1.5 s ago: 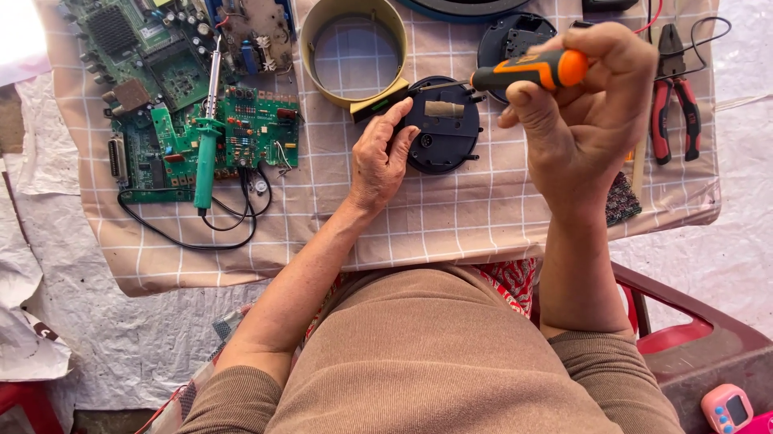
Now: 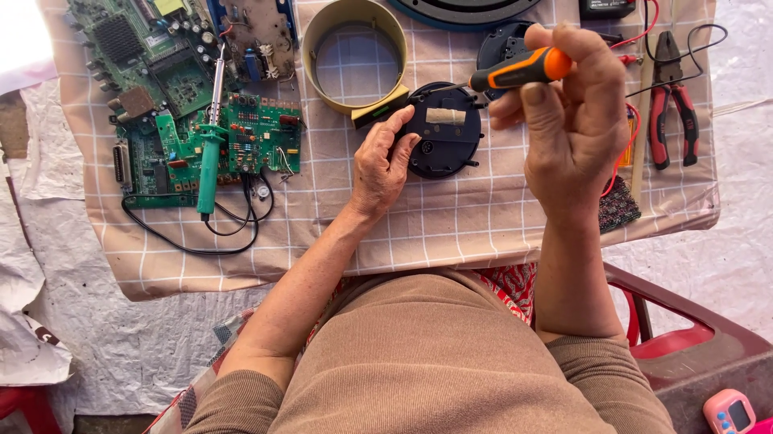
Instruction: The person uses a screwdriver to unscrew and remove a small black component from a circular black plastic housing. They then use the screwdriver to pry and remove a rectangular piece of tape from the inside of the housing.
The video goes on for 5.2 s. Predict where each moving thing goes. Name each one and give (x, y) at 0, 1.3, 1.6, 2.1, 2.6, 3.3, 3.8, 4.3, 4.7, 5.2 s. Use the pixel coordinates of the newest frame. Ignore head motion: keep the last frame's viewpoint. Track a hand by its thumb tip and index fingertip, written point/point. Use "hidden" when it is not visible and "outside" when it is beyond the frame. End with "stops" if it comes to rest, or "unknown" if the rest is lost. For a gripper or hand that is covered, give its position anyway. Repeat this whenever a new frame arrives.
orange and black screwdriver: (507, 74) (501, 76) (494, 81) (495, 87) (501, 88) (496, 94) (494, 97) (494, 94) (488, 94) (495, 99)
right hand: (535, 81)/(562, 39) (498, 87)/(539, 55) (498, 100)/(520, 44) (484, 102)/(515, 67) (481, 105)/(533, 71) (482, 110)/(522, 74) (484, 109)/(524, 72) (481, 109)/(524, 66) (495, 114)/(527, 73) (496, 117)/(537, 79)

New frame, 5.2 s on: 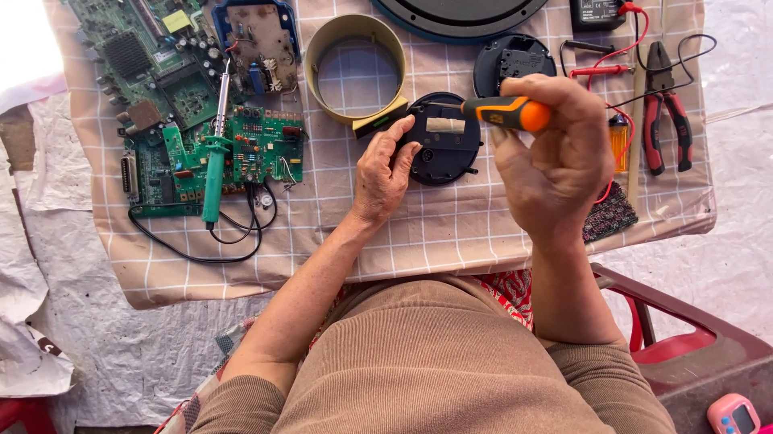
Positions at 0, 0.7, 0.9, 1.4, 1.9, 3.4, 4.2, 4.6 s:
orange and black screwdriver: (490, 110) (520, 172) (515, 173) (473, 194) (469, 189) (492, 177) (550, 195) (538, 187)
right hand: (492, 127)/(530, 91) (537, 190)/(597, 160) (527, 187)/(584, 160) (487, 219)/(515, 197) (489, 213)/(524, 202) (512, 190)/(555, 171) (580, 212)/(636, 204) (564, 203)/(612, 191)

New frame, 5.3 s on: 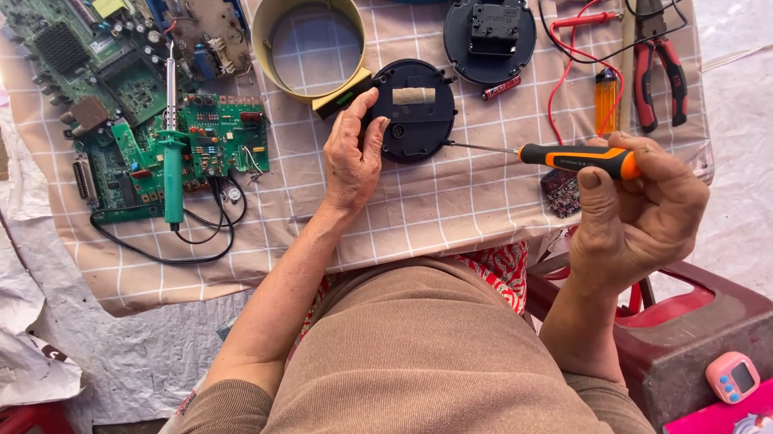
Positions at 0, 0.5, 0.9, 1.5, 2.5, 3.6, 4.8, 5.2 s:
orange and black screwdriver: (553, 156) (555, 151) (538, 145) (540, 140) (542, 144) (551, 139) stops
right hand: (590, 171)/(647, 160) (593, 162)/(650, 151) (573, 159)/(612, 144) (581, 148)/(624, 131) (562, 158)/(625, 145) (597, 148)/(639, 136) (569, 148)/(641, 126) (566, 142)/(633, 123)

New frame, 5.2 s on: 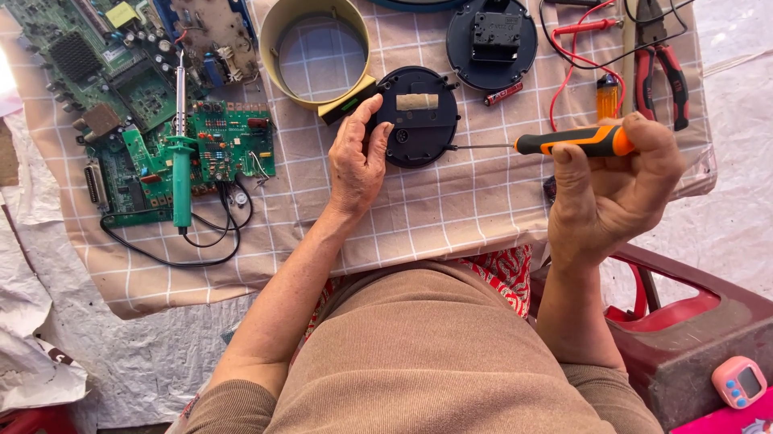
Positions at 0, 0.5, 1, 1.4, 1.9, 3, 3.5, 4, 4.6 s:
orange and black screwdriver: (553, 143) (585, 100) (564, 75) (553, 62) (547, 38) (534, 20) (542, 23) (532, 19) (541, 28)
left hand: (385, 126)/(377, 99) (387, 126)/(377, 98) (386, 126)/(377, 97) (387, 126)/(376, 98) (387, 126)/(376, 98) (388, 126)/(375, 99) (388, 126)/(377, 98) (394, 127)/(383, 101) (401, 128)/(384, 107)
right hand: (568, 148)/(634, 129) (614, 107)/(687, 82) (590, 79)/(653, 54) (589, 51)/(649, 13) (587, 20)/outside outside outside outside (566, 16)/outside

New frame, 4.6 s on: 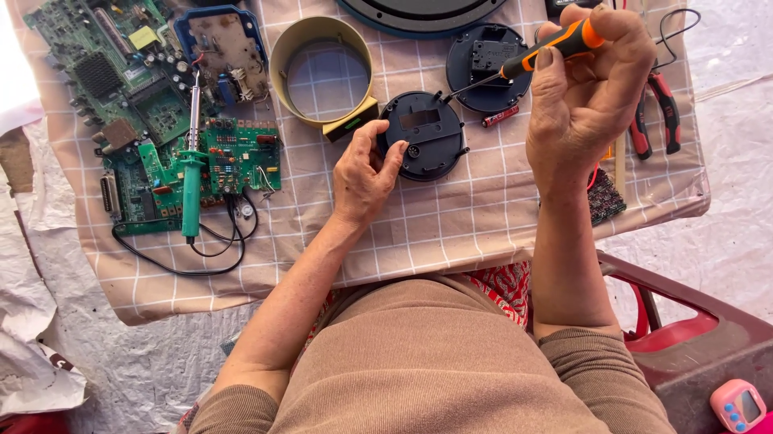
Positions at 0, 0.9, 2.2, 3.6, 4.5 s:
orange and black screwdriver: (529, 60) (526, 70) (505, 61) (457, 53) (458, 56)
left hand: (401, 146)/(386, 127) (419, 161)/(396, 126) (414, 157)/(398, 132) stops
right hand: (552, 50)/(596, 24) (547, 63)/(594, 39) (524, 48)/(562, 17) (450, 41)/(483, 16) (453, 38)/(480, 7)

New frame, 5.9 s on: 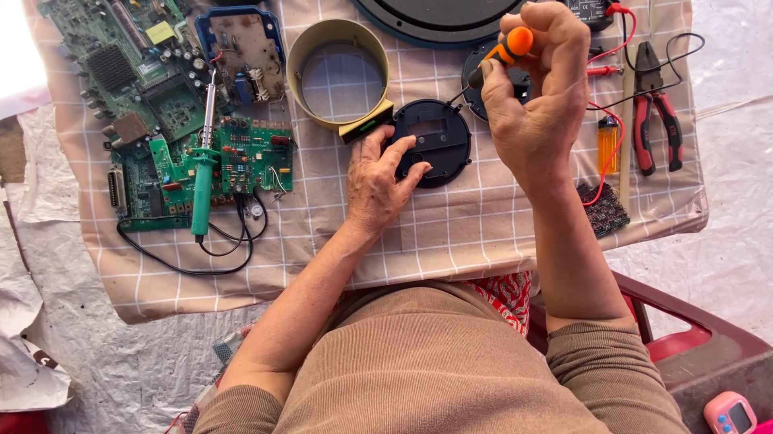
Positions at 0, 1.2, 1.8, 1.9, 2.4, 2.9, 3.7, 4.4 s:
orange and black screwdriver: (488, 68) (472, 70) (445, 66) (440, 67) (426, 72) stops
right hand: (490, 69)/(526, 18) (489, 69)/(523, 21) (457, 70)/(481, 22) (452, 68)/(475, 21) (426, 61)/(448, 13) (430, 64)/(444, 29) (422, 61)/(446, 29) (425, 69)/(437, 21)

